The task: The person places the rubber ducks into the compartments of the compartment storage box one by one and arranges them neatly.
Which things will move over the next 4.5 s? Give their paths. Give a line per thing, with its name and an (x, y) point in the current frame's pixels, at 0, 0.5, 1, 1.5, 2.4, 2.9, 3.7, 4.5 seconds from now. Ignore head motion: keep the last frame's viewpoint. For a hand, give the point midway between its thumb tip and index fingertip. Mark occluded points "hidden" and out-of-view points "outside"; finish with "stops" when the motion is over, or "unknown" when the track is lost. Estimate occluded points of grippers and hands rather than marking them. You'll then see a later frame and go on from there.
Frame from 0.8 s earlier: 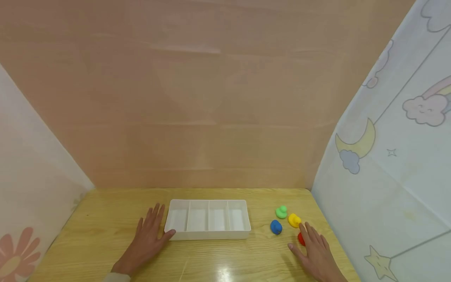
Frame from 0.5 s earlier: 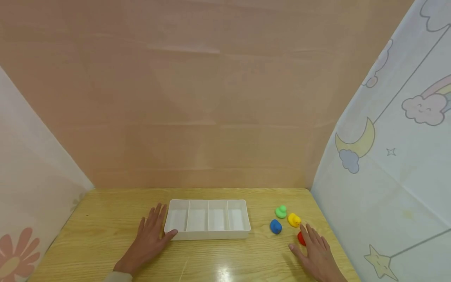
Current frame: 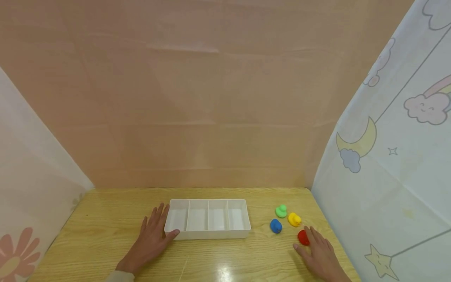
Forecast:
red rubber duck: (304, 237) (304, 237) (304, 237) (303, 237) (302, 240) (302, 238) (298, 228) (286, 218)
right hand: (304, 239) (306, 240) (310, 240) (309, 238) (308, 241) (306, 241) (301, 232) (289, 222)

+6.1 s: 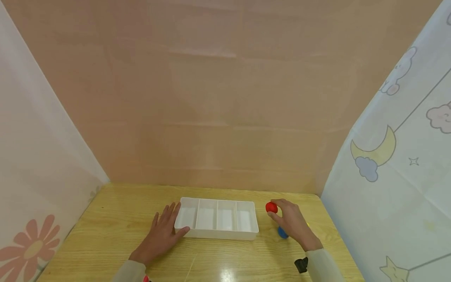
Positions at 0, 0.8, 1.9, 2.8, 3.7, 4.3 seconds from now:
red rubber duck: (271, 208) (257, 205) (242, 202) (224, 200) (210, 201) (201, 204)
right hand: (274, 210) (259, 208) (243, 205) (224, 204) (210, 205) (200, 208)

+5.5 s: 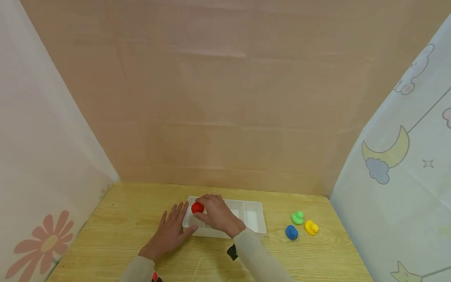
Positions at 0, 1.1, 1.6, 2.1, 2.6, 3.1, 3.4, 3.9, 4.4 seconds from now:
red rubber duck: (197, 208) (192, 212) (193, 220) (192, 217) (193, 217) stops
right hand: (196, 213) (191, 217) (193, 215) (194, 214) (194, 217) (195, 223) (196, 221) (197, 219) (199, 213)

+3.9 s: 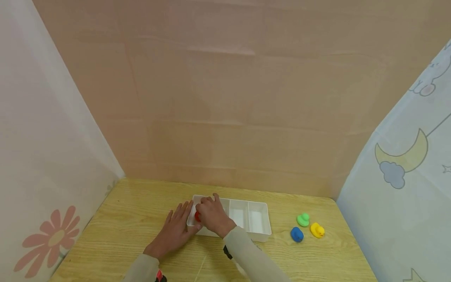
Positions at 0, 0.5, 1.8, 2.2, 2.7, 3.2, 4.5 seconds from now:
right hand: (201, 218) (203, 212) (224, 206) (234, 205) (244, 205) (262, 204) (303, 228)

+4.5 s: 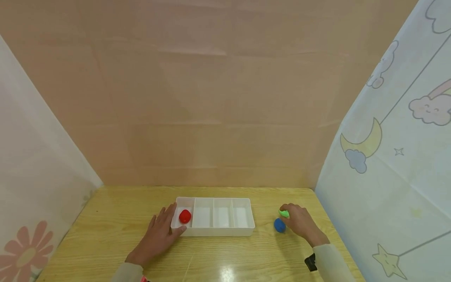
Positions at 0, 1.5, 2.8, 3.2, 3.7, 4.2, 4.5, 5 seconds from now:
blue rubber duck: (280, 226) (280, 226) (280, 226) (280, 227) (279, 227) (279, 224) (279, 221) (275, 213)
right hand: (284, 219) (281, 227) (283, 228) (283, 229) (283, 230) (283, 227) (283, 224) (279, 215)

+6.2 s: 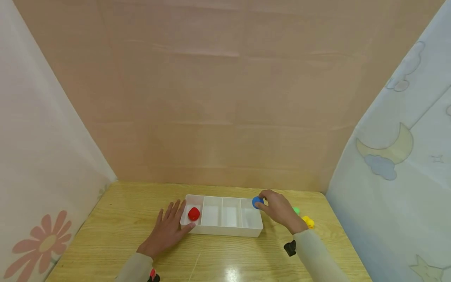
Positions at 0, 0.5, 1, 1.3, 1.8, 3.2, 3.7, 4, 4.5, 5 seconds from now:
blue rubber duck: (258, 203) (247, 200) (240, 202) (238, 202) (238, 202) (226, 204) (222, 204) (219, 205) (215, 204) (210, 206)
right hand: (261, 206) (250, 204) (243, 204) (241, 205) (240, 206) (228, 207) (223, 207) (220, 208) (215, 208) (210, 210)

